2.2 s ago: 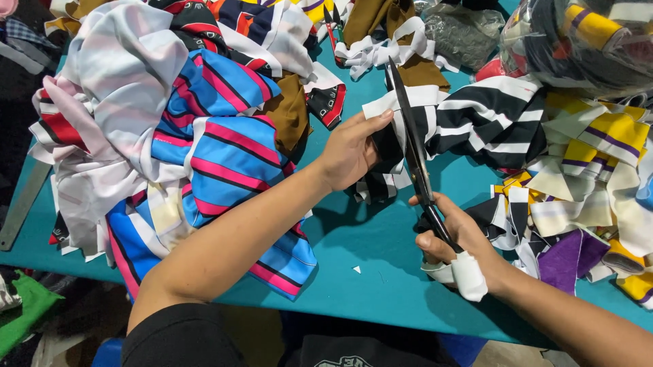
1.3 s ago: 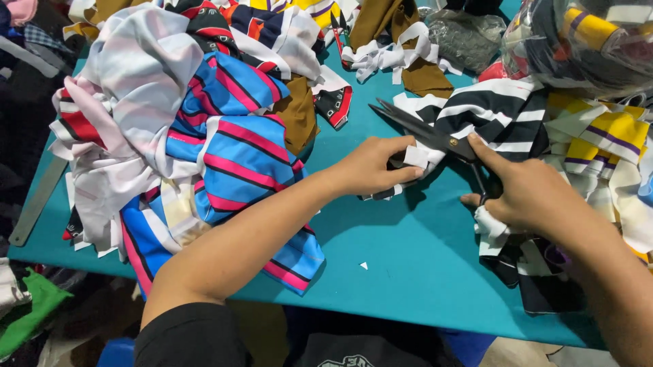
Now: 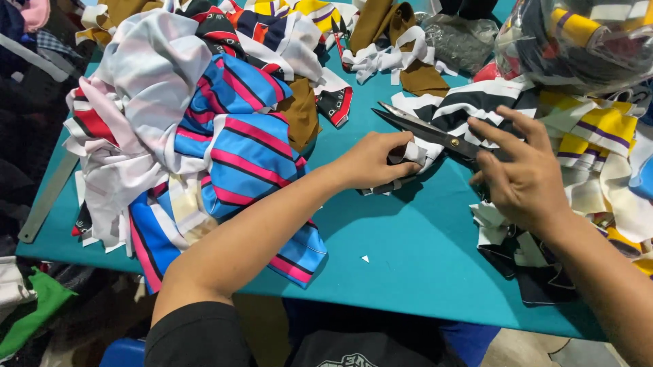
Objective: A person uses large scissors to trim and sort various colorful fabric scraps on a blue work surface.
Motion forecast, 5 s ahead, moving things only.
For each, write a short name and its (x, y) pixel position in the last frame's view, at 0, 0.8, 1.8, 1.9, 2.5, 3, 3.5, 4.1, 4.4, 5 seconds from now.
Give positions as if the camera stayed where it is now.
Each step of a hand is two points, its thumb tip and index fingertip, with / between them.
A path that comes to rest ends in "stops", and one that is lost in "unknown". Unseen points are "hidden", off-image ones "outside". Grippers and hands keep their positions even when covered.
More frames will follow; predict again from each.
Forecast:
black and white fabric strip: (404, 166) (406, 163) (491, 155) (443, 190) (386, 169) (394, 178) (403, 171) (419, 182) (420, 184) (433, 180)
left hand: (418, 167)/(405, 161) (417, 168)/(417, 141) (538, 154)/(530, 122) (570, 155)/(557, 109) (557, 231)/(553, 192) (574, 259)/(544, 223) (439, 234)/(492, 215) (288, 175)/(293, 161) (245, 38)/(259, 39) (452, 173)/(484, 133)
right hand: (478, 157)/(471, 181) (490, 157)/(491, 187) (481, 167)/(478, 165) (471, 171)/(466, 182) (463, 187)/(458, 192) (461, 181)/(453, 181) (464, 169)/(454, 159) (466, 165)/(453, 160) (460, 171)/(450, 166) (471, 163)/(464, 176)

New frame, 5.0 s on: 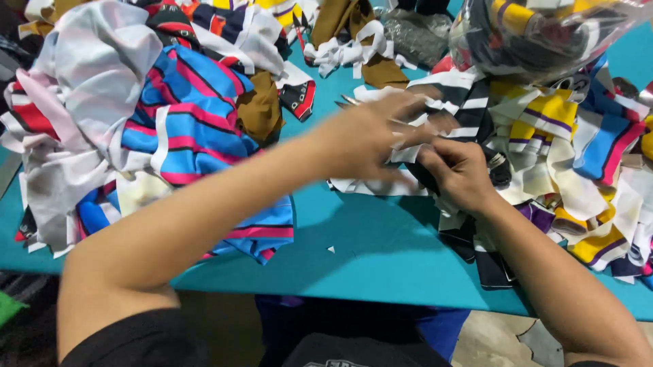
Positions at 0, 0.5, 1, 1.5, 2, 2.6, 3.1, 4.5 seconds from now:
black and white fabric strip: (393, 171) (399, 158) (409, 176) (415, 171) (438, 170) (420, 147) (388, 170) (386, 184)
left hand: (406, 161)/(431, 119) (370, 104)/(394, 108) (386, 164)/(399, 150) (374, 161)/(402, 135) (436, 169)/(445, 153) (399, 119)/(426, 99) (313, 124)/(327, 84) (347, 176)/(356, 163)
right hand: (427, 153)/(421, 166) (410, 170)/(405, 171) (422, 178)/(405, 179) (423, 179)/(405, 180) (413, 169)/(402, 141) (424, 184)/(415, 172) (408, 181)/(403, 185) (402, 180)/(391, 176)

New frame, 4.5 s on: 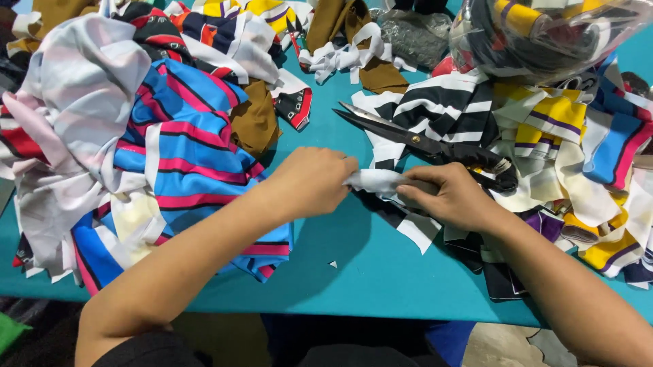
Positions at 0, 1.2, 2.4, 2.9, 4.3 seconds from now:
black and white fabric strip: (388, 192) (398, 180) (384, 172) (381, 172) (406, 120)
left hand: (346, 184)/(355, 170) (397, 183)/(388, 179) (388, 172)/(399, 152) (394, 178)/(393, 159) (332, 145)/(321, 139)
right hand: (404, 187)/(392, 183) (408, 167)/(403, 165) (412, 169)/(406, 161) (403, 171)/(390, 169) (497, 107)/(491, 100)

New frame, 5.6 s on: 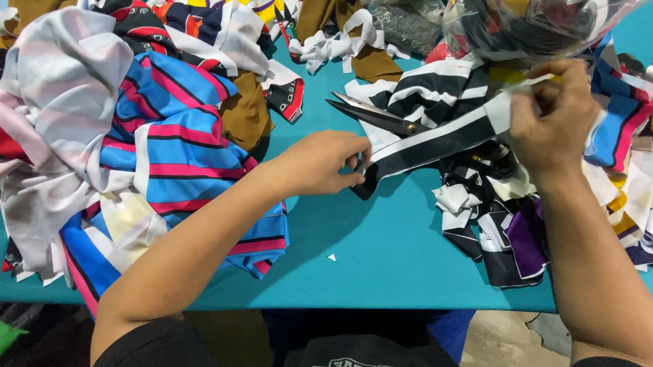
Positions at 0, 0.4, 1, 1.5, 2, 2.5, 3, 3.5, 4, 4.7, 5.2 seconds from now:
black and white fabric strip: (439, 141) (397, 159) (394, 164) (393, 164) (399, 174) (404, 186) (402, 184) (400, 185) (380, 202) (384, 203) (393, 192)
left hand: (361, 184)/(365, 169) (374, 193)/(372, 185) (370, 172)/(371, 165) (373, 178)/(369, 163) (386, 181)/(374, 184) (382, 197)/(384, 192) (366, 154)/(368, 140) (375, 209)/(367, 193) (368, 166)/(364, 168) (379, 194)/(362, 192) (379, 195)/(367, 192)
right hand: (522, 94)/(531, 78) (421, 145)/(420, 125) (424, 142)/(420, 129) (420, 145)/(421, 139) (424, 154)/(425, 144) (429, 148)/(429, 144) (427, 149)/(427, 142) (422, 153)/(421, 149) (391, 191)/(384, 183) (396, 187)/(400, 175) (397, 182)/(402, 164)

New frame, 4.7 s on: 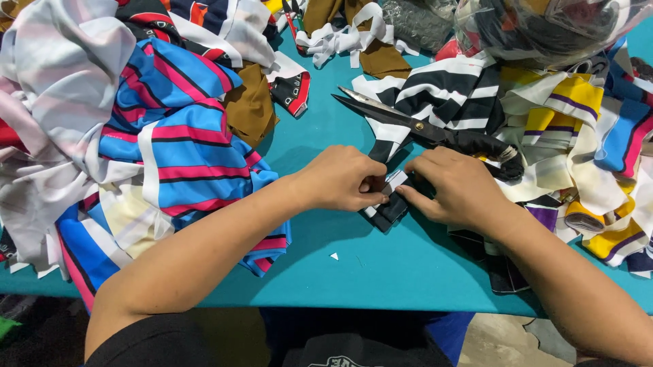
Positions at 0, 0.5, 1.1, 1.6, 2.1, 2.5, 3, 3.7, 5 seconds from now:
black and white fabric strip: (390, 202) (399, 192) (398, 190) (396, 191) (395, 191) (398, 195) (399, 197) (404, 200) (390, 203)
left hand: (384, 193)/(367, 190) (385, 193)/(372, 191) (379, 202)/(364, 197) (377, 205)/(366, 197) (380, 192)/(367, 195) (380, 177)/(385, 172) (380, 179)/(387, 175) (392, 197)/(402, 194) (396, 185)/(402, 171)
right hand: (402, 186)/(407, 174) (403, 181)/(409, 163) (398, 208)/(403, 198) (398, 200)/(404, 199) (398, 196)/(398, 196) (411, 171)/(412, 167) (410, 172)/(411, 169) (415, 176)/(417, 172) (395, 207)/(399, 203)

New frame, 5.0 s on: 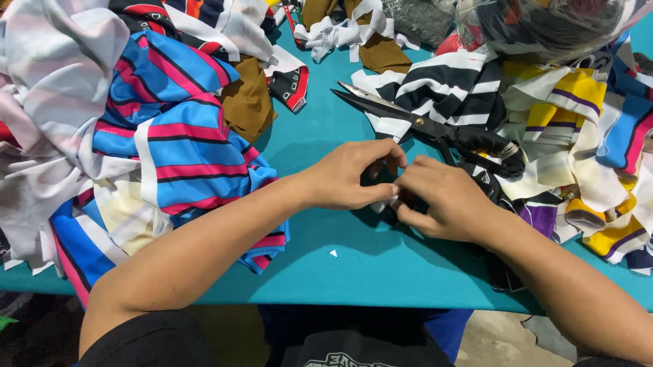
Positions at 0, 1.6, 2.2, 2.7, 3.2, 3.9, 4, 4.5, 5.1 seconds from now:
large black scissors: (418, 122) (418, 122) (418, 122) (418, 122) (418, 122) (420, 122) (421, 123) (482, 94) (512, 68)
black and white fabric strip: (390, 200) (370, 165) (372, 163) (370, 162) (368, 162) (371, 159) (370, 157) (339, 99) hidden
black and white striped cloth: (448, 90) (448, 90) (448, 90) (448, 90) (448, 90) (448, 90) (448, 90) (418, 103) (425, 97)
left hand: (395, 181)/(402, 167) (381, 169)/(388, 160) (383, 171)/(388, 161) (376, 165)/(384, 166) (378, 165)/(383, 164) (381, 161)/(383, 155) (380, 162)/(382, 155) (320, 102)/(336, 93) (418, 132)/(429, 118)

